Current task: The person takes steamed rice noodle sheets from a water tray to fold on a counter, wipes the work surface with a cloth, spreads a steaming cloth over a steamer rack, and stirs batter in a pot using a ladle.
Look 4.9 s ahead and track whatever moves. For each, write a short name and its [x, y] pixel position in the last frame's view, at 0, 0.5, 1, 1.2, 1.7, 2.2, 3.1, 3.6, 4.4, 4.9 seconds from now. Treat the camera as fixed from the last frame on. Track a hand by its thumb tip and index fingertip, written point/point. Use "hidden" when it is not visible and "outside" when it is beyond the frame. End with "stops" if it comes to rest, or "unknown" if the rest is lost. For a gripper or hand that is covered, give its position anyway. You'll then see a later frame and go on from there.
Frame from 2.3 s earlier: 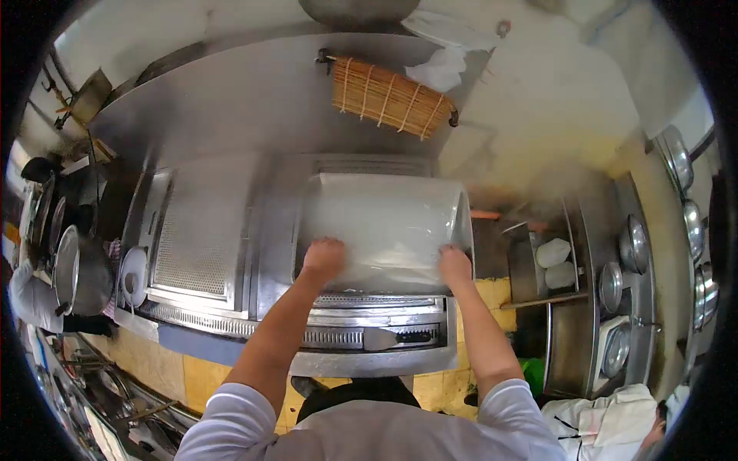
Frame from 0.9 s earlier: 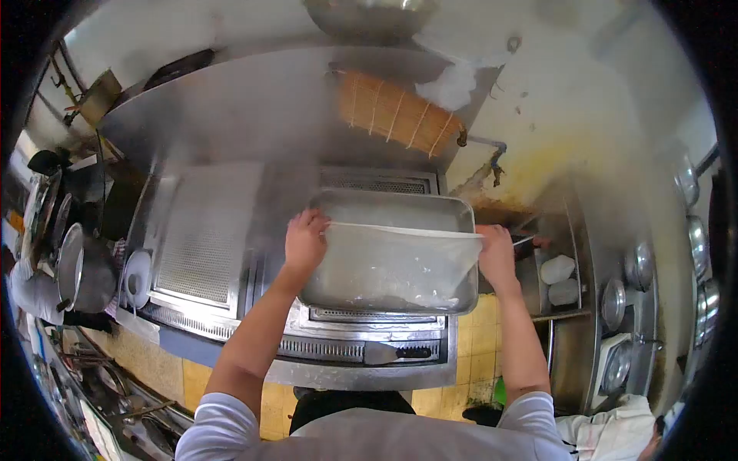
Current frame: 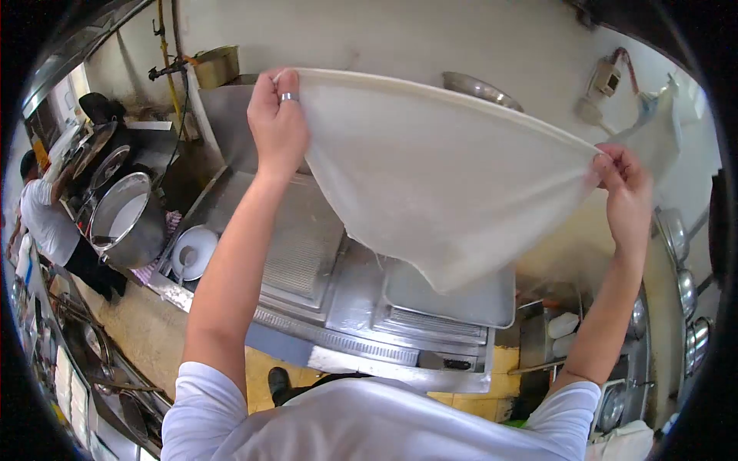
white steaming cloth: [444, 173] [255, 167] [193, 186] [188, 199] [272, 292] [289, 269] [290, 254] stops
left hand: [288, 70]/[295, 76] [137, 110]/[142, 102] [95, 131]/[103, 127] [93, 143]/[100, 140] [214, 237]/[215, 235] [242, 199]/[240, 200] [249, 179]/[247, 175] [252, 190]/[257, 181] [221, 259]/[225, 252] [225, 265]/[228, 256]
right hand: [600, 156]/[593, 151] [380, 114]/[388, 116] [244, 140]/[254, 142] [228, 175]/[239, 175] [321, 278]/[325, 279] [342, 236]/[348, 238] [322, 215]/[330, 215] [256, 184]/[261, 185] [249, 270]/[252, 270] [338, 239]/[348, 236]

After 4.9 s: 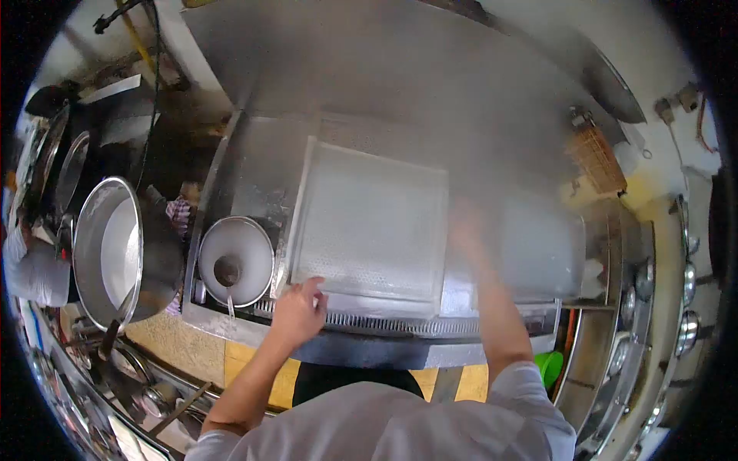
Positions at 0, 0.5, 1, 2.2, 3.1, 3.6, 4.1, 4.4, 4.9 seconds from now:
long wooden-handled ladle: [118, 320] [118, 320] [118, 320] [118, 320] [128, 260] [119, 300] [138, 250] [130, 269] [132, 287]
left hand: [322, 301]/[319, 284] [324, 347]/[320, 335] [278, 362]/[273, 347] [241, 380]/[229, 364] [99, 344]/[95, 334] [108, 338]/[106, 332] stops
right hand: [448, 218]/[454, 210] [439, 219]/[453, 194] [369, 270]/[371, 258] [258, 370]/[241, 335] [114, 298]/[120, 296] [92, 344]/[94, 336] [136, 298]/[132, 282] [104, 305]/[108, 298] [117, 320]/[126, 331]

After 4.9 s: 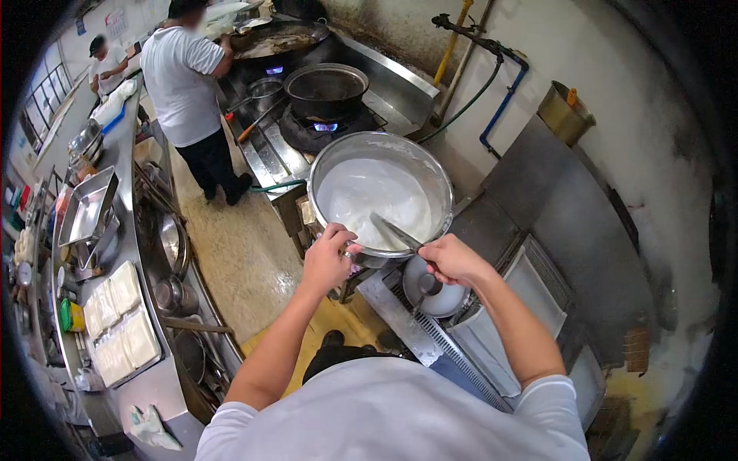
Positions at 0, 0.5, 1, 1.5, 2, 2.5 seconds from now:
long wooden-handled ladle: [404, 236] [413, 231] [444, 254] [417, 172] [363, 140] [296, 164]
small metal ladle: [429, 285] [429, 285] [429, 285] [430, 285] [460, 267] [415, 167]
left hand: [359, 247]/[354, 239] [365, 246]/[359, 236] [467, 277]/[476, 275] [429, 167]/[435, 162] [364, 123]/[363, 115] [304, 152]/[301, 145]
right hand: [421, 252]/[430, 267] [444, 287]/[440, 284] [508, 308]/[483, 296] [419, 301]/[424, 304] [452, 279]/[449, 281] [433, 180]/[432, 179]

